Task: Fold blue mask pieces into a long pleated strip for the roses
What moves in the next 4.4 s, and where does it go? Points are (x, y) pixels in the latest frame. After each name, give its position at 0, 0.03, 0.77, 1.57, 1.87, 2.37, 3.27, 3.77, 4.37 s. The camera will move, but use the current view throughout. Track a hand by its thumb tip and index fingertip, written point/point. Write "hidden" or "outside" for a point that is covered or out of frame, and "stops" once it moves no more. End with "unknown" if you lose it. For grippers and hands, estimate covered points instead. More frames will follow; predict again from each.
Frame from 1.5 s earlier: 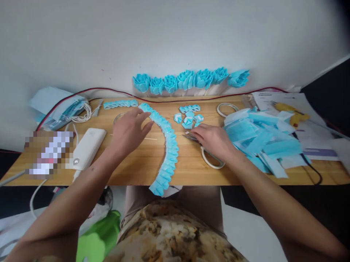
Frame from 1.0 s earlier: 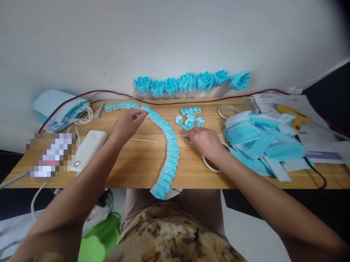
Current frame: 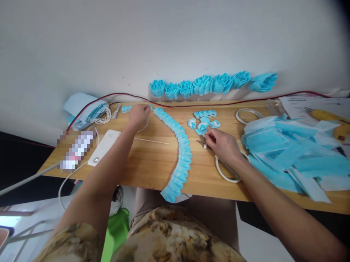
small white tape piece: (203, 135) (204, 136) (207, 131) (177, 108) (178, 112) (180, 111) hidden hidden (176, 113)
right hand: (206, 136)/(205, 139) (206, 136)/(205, 138) (209, 132)/(209, 135) (179, 108)/(178, 110) (179, 112)/(179, 115) (182, 110)/(182, 113) (184, 113)/(180, 118) (181, 116)/(177, 119) (184, 114)/(179, 108)

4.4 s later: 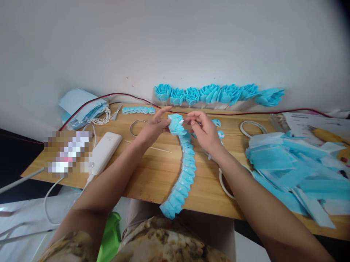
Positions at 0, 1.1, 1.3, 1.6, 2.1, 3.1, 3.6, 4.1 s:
small white tape piece: (182, 122) hidden hidden hidden hidden hidden hidden (167, 118)
left hand: (175, 120)/(173, 108) (176, 121)/(175, 117) (179, 125)/(177, 126) (176, 125)/(177, 127) (176, 126)/(177, 128) (177, 127)/(178, 130) (175, 123)/(175, 126) (166, 119)/(164, 123)
right hand: (190, 122)/(185, 116) (183, 124)/(188, 130) (184, 125)/(187, 131) (183, 127)/(181, 131) (182, 127)/(183, 132) (183, 130)/(180, 132) (183, 128)/(183, 131) (190, 122)/(190, 125)

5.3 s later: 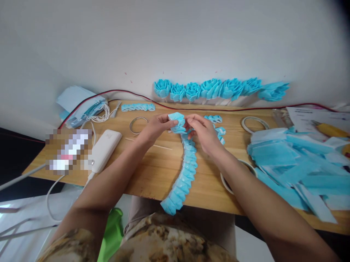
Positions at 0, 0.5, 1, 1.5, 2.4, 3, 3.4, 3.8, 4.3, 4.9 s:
long pleated blue strip: (190, 159) (190, 160) (190, 158) (190, 159) (189, 157) (188, 151) (188, 155) stops
left hand: (181, 122)/(176, 125) (184, 125)/(176, 128) (182, 124)/(174, 128) (182, 123)/(176, 128) (176, 115)/(172, 120) (161, 112)/(160, 115) (169, 131)/(170, 131) (167, 129)/(168, 131) (125, 120)/(124, 121) (146, 129)/(147, 130)
right hand: (186, 121)/(184, 124) (184, 123)/(186, 128) (189, 119)/(187, 124) (187, 122)/(190, 127) (185, 120)/(185, 122) (185, 110)/(187, 106) (185, 112)/(182, 106) (198, 122)/(194, 116) (252, 158)/(241, 149) (236, 178)/(230, 163)

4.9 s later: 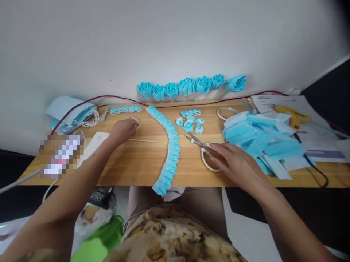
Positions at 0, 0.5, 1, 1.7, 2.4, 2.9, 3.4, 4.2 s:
left hand: (134, 128)/(136, 129) (162, 122)/(162, 127) (159, 128)/(161, 129) (167, 122)/(168, 131) (167, 120)/(168, 129) (168, 122)/(168, 131) (168, 124)/(167, 131) (160, 115)/(166, 120)
right hand: (212, 156)/(208, 146) (185, 128)/(180, 128) (175, 124)/(173, 125) (173, 122)/(171, 121) (177, 121)/(171, 121) (171, 124)/(168, 118) stops

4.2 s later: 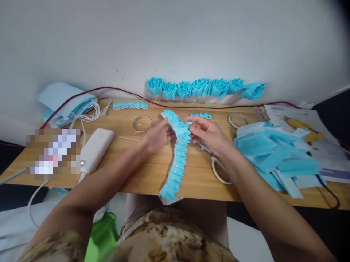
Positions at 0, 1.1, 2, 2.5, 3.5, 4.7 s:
small white tape piece: (203, 148) (203, 148) (220, 139) (207, 138) (190, 163) hidden
left hand: (172, 117)/(178, 123) (166, 109)/(160, 116) (175, 130)/(174, 136) (171, 132)/(170, 138) (189, 166)/(183, 168) (169, 205)/(172, 215)
right hand: (187, 128)/(182, 122) (213, 147)/(207, 143) (215, 137)/(214, 140) (208, 137)/(204, 139) (205, 171)/(196, 161) (183, 195)/(178, 200)

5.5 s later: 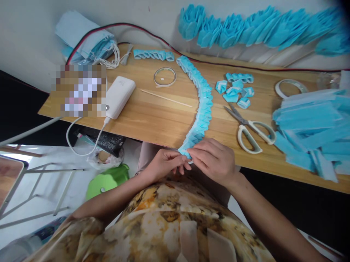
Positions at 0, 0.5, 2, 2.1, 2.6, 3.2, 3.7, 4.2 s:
small white tape piece: hidden hidden (196, 151) (195, 151) (196, 151) hidden hidden (280, 191)
left hand: (192, 158)/(189, 168) (192, 157)/(190, 166) (200, 148)/(189, 156) (199, 148)/(188, 155) (198, 148)/(189, 155) (200, 156)/(194, 163) (200, 155)/(194, 161) (189, 157)/(188, 168)
right hand: (193, 153)/(185, 154) (195, 155)/(185, 155) (200, 152)/(199, 137) (199, 153)/(199, 137) (212, 153)/(208, 150) (200, 155)/(197, 160) (202, 154)/(197, 157) (287, 187)/(278, 188)

